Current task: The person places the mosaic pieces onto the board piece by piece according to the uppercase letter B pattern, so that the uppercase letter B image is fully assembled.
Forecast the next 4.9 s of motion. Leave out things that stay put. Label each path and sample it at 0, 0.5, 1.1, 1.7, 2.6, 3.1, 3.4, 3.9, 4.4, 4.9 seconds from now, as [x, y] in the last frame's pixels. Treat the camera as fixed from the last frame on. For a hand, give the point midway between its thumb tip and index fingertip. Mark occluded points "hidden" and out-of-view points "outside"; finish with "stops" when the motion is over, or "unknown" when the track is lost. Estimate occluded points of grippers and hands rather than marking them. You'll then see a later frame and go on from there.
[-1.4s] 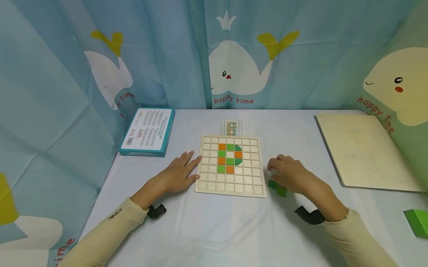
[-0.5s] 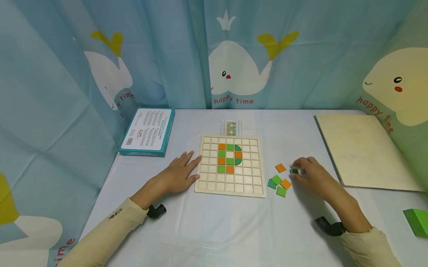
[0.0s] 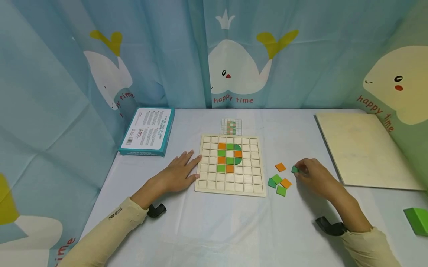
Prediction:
dark green quarter-circle tile: [295, 170] [293, 168] [255, 166] [238, 169] stops
orange square tile: [280, 167] [280, 167] [280, 167] [280, 167] [278, 164] [277, 162] [271, 161] [235, 170] [220, 176] [221, 177]
right hand: [305, 172] [299, 169] [264, 167] [246, 172] [281, 163] [284, 164] [278, 163] [244, 172] [230, 180] [236, 179]

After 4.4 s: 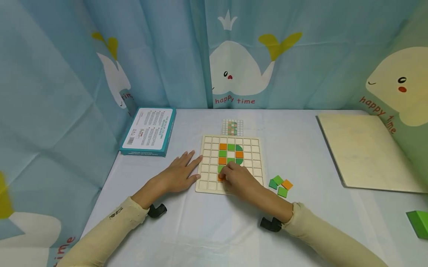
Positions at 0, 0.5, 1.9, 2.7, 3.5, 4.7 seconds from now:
light green square tile: [278, 180] [278, 180] [275, 168] [254, 178] [241, 178] [240, 179]
right hand: [231, 181] [237, 179] [283, 170] [262, 179] [250, 184] [290, 195]

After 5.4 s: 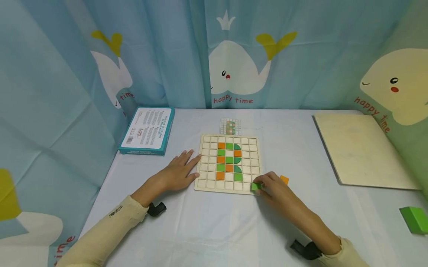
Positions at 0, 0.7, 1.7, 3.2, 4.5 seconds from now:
light green square tile: [255, 186] [224, 184] [220, 184] stops
orange square tile: [284, 179] [284, 179] hidden [246, 173] [229, 185]
right hand: [264, 189] [234, 187] [277, 180] [255, 176] [275, 184]

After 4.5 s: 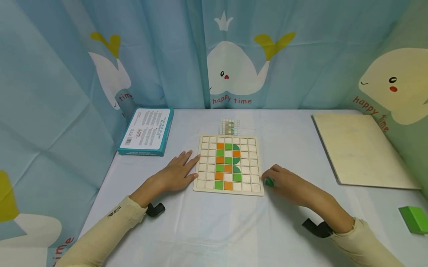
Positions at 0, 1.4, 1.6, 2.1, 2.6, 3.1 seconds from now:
dark green quarter-circle tile: [269, 182] [274, 181] [275, 181] [273, 178] [242, 184] [238, 185]
right hand: [274, 184] [280, 184] [280, 184] [279, 181] [251, 188] [246, 189]

